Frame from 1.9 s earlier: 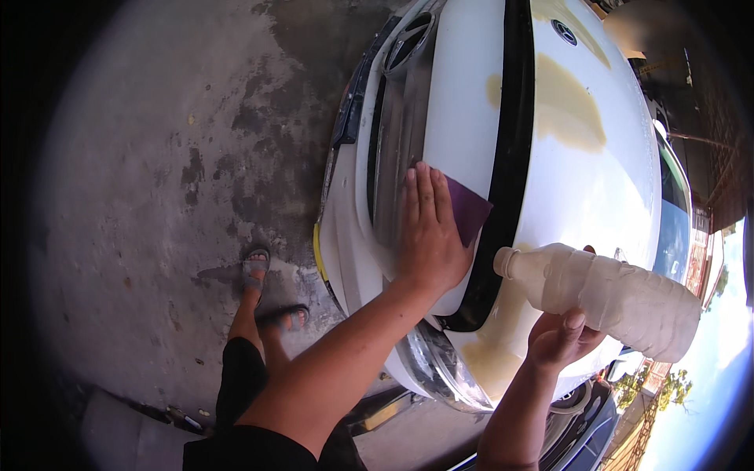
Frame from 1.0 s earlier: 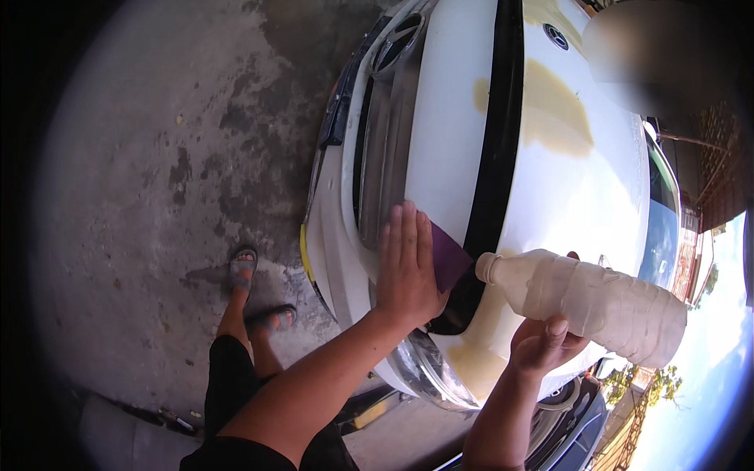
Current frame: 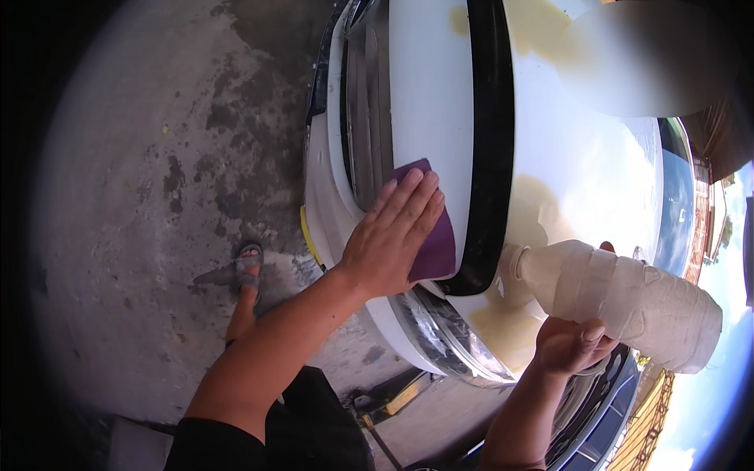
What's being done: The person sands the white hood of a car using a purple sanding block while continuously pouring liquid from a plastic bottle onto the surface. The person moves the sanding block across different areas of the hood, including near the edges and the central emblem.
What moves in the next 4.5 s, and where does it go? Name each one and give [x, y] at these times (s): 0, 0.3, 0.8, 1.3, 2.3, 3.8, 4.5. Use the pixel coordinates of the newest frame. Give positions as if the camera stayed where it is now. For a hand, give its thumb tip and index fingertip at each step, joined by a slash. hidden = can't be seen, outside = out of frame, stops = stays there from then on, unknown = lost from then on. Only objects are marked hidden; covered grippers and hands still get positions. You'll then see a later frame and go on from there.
purple sandpaper sheet: [429, 224] [415, 252] [422, 214] [412, 252] [421, 233] [437, 156] [416, 172]
clear plastic bottle: [615, 298] [607, 314] [606, 308] [613, 310] [614, 314] [623, 319] [618, 316]
left hand: [419, 263]/[434, 200] [411, 273]/[432, 219] [416, 256]/[420, 190] [411, 271]/[416, 208] [415, 250]/[442, 196] [429, 203]/[464, 158] [419, 209]/[434, 162]
right hand: [599, 326]/[636, 265] [592, 346]/[627, 279] [598, 343]/[633, 275] [592, 342]/[640, 279] [601, 344]/[636, 281] [605, 347]/[640, 287] [582, 340]/[635, 271]

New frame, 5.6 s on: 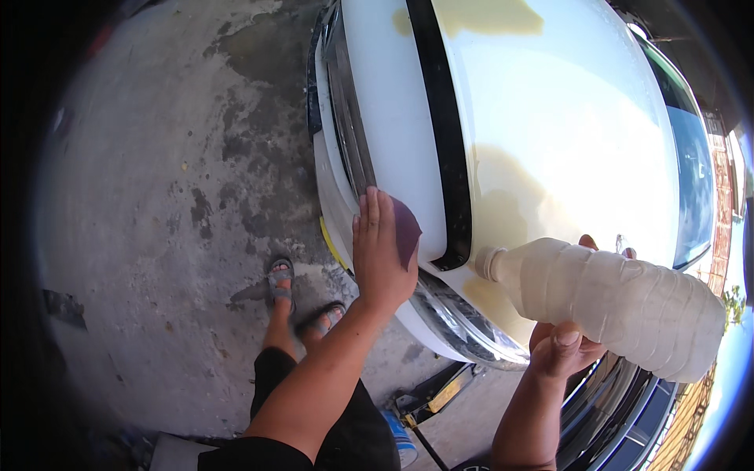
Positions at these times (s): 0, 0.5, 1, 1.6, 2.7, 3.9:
purple sandpaper sheet: [398, 228] [398, 208] [398, 219] [416, 233] [277, 307] outside
clear plastic bottle: hidden [609, 295] [612, 292] [616, 290] [564, 384] [126, 39]
left hand: [413, 231]/[382, 186] [410, 218]/[379, 179] [408, 216]/[375, 181] [423, 240]/[406, 185] [275, 311]/[277, 302] unknown

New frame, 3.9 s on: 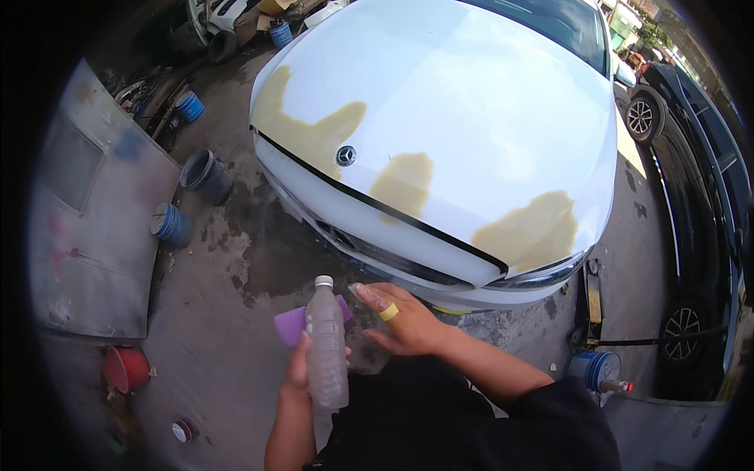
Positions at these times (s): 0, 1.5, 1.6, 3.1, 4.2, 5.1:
purple sandpaper sheet: [304, 321] [350, 216] [353, 215] [408, 249] [411, 243] [397, 239]
clear plastic bottle: [326, 344] [298, 217] [300, 214] [342, 121] [345, 125] [349, 127]
left hand: [297, 332]/[333, 325] [284, 192]/[322, 224] [286, 190]/[320, 225] [332, 114]/[361, 118] [331, 119]/[361, 123] [335, 117]/[358, 128]
right hand: [372, 335]/[356, 289] [322, 229]/[351, 206] [326, 222]/[350, 205] [405, 247]/[429, 247] [405, 237]/[433, 250] [396, 241]/[423, 256]

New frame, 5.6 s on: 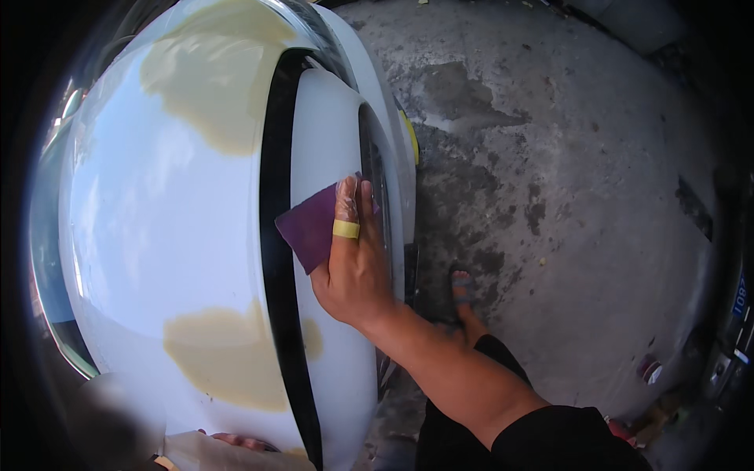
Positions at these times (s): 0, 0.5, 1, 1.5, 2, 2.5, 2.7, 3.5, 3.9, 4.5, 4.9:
purple sandpaper sheet: [320, 224] [325, 267] [329, 251] [364, 250] [321, 249] [356, 262] [325, 249] [316, 275] [297, 241] [299, 243] [308, 258]
right hand: [319, 258]/[350, 192] [320, 283]/[359, 223] [318, 270]/[342, 202] [351, 268]/[339, 214] [333, 254]/[303, 211] [351, 262]/[323, 223] [332, 262]/[302, 220] [328, 266]/[303, 218] [318, 254]/[296, 202] [320, 259]/[290, 212] [323, 267]/[294, 223]

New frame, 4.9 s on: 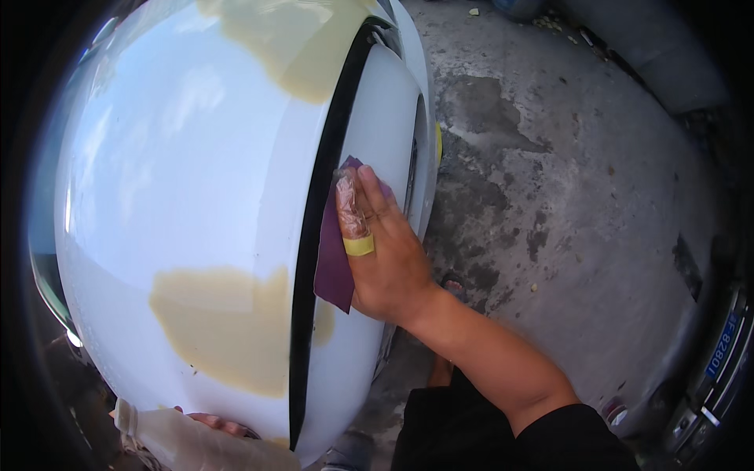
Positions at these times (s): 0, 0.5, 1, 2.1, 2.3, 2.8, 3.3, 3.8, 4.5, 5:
purple sandpaper sheet: [341, 235] [339, 232] [386, 256] [383, 241] [400, 250] [348, 222] [358, 283] [334, 217] [350, 258] [339, 313]
clear plastic bottle: [200, 444] [200, 444] [202, 441] [371, 375] [361, 379] [360, 397] [346, 416] stops
left hand: outside/[170, 405] outside/[173, 403] outside/[186, 403] [339, 385]/[359, 352] [336, 389]/[349, 349] [344, 418]/[348, 371] [353, 444]/[326, 392] [365, 443]/[321, 399] stops
right hand: [353, 249]/[336, 194] [353, 237]/[340, 177] [373, 265]/[370, 207] [387, 250]/[352, 208] [393, 258]/[365, 215] [364, 247]/[345, 189] [364, 278]/[347, 227] [353, 239]/[346, 177] [358, 275]/[345, 219] [343, 306]/[326, 259]

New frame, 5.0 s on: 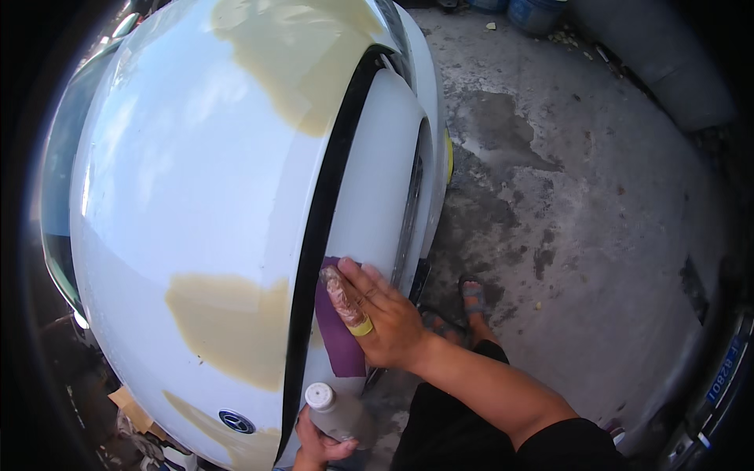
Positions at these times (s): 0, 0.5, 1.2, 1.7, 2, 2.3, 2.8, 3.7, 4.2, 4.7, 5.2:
purple sandpaper sheet: [338, 318] [346, 233] [339, 270] [364, 215] [366, 219] [358, 295] [374, 222] [378, 105] [374, 180] [406, 98] [375, 163]
right hand: [343, 312]/[330, 268] [339, 269]/[339, 211] [343, 288]/[334, 237] [345, 255]/[372, 195] [347, 235]/[382, 179] [342, 293]/[372, 233] [349, 233]/[390, 174] [376, 130]/[388, 75] [374, 182]/[370, 124] [385, 119]/[411, 82] [359, 189]/[378, 125]

